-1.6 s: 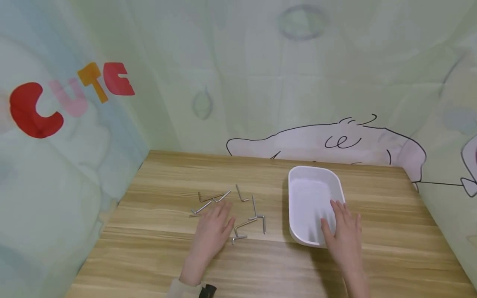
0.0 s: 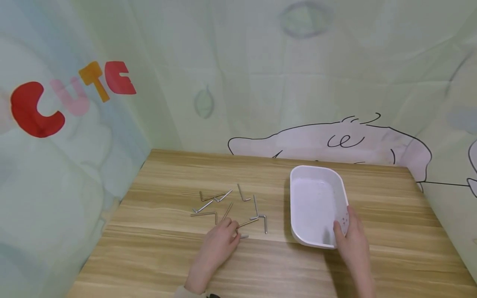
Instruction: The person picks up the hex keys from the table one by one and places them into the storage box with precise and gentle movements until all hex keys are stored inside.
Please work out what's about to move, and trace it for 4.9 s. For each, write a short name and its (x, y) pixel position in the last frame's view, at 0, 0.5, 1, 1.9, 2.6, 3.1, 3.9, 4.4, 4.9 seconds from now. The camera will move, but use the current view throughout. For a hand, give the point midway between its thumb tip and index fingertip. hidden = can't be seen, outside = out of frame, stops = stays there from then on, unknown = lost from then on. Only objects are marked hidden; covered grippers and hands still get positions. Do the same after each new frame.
short silver hex key: (242, 237) (242, 237) (242, 237) (243, 239) (243, 238) (260, 229) (295, 215) (305, 215) (315, 214)
left hand: (231, 229) (232, 235) (231, 237) (230, 240) (231, 237) (248, 230) (280, 217) (290, 215) (299, 210)

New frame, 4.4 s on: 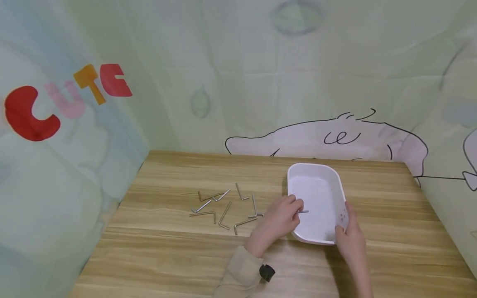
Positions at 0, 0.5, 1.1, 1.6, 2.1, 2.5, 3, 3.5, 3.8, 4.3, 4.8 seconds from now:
short silver hex key: (302, 212) (312, 211) (317, 213) (317, 219) (316, 220) stops
left hand: (287, 213) (297, 208) (303, 209) (307, 215) (305, 217) (304, 216) (304, 216) (304, 214) (304, 213) (300, 212) (290, 214)

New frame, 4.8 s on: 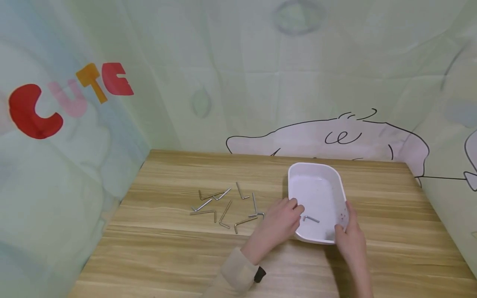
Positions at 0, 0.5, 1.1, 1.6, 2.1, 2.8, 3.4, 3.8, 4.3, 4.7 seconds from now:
long metal hex key: (244, 221) (244, 221) (244, 221) (244, 221) (244, 221) (244, 221) (253, 219) stops
left hand: (290, 213) (277, 214) (261, 213) (249, 215) (243, 218) (240, 218) (242, 216) stops

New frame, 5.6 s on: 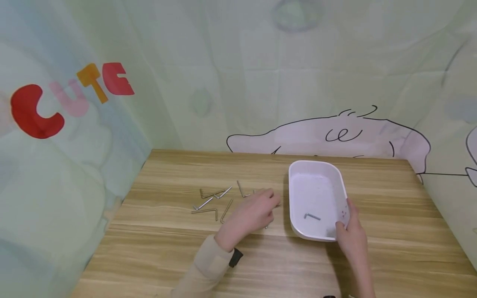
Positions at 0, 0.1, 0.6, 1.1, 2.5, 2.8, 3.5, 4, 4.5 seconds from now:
long metal hex key: (276, 206) (282, 204) (301, 198) (310, 197) (317, 200) (316, 204) (314, 207) (309, 205) (309, 205)
left hand: (264, 207) (269, 205) (287, 197) (296, 196) (306, 197) (307, 199) (306, 203) (308, 203) (302, 200)

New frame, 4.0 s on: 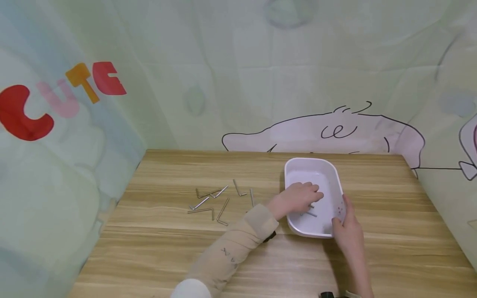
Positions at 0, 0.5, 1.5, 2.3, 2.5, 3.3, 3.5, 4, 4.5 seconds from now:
long metal hex key: (222, 211) (222, 211) (222, 211) (222, 211) (222, 211) (222, 211) (222, 211) (222, 211) (229, 204)
left hand: (304, 201) (298, 198) (276, 203) (246, 202) (237, 201) (218, 202) stops

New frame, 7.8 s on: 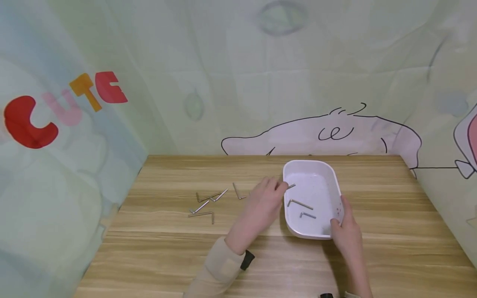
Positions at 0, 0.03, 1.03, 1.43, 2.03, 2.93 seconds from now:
long metal hex key: (289, 187) (292, 188) (323, 208) (323, 220) (318, 227) (316, 227)
left hand: (272, 191) (274, 191) (304, 206) (307, 216) (306, 223) (302, 219)

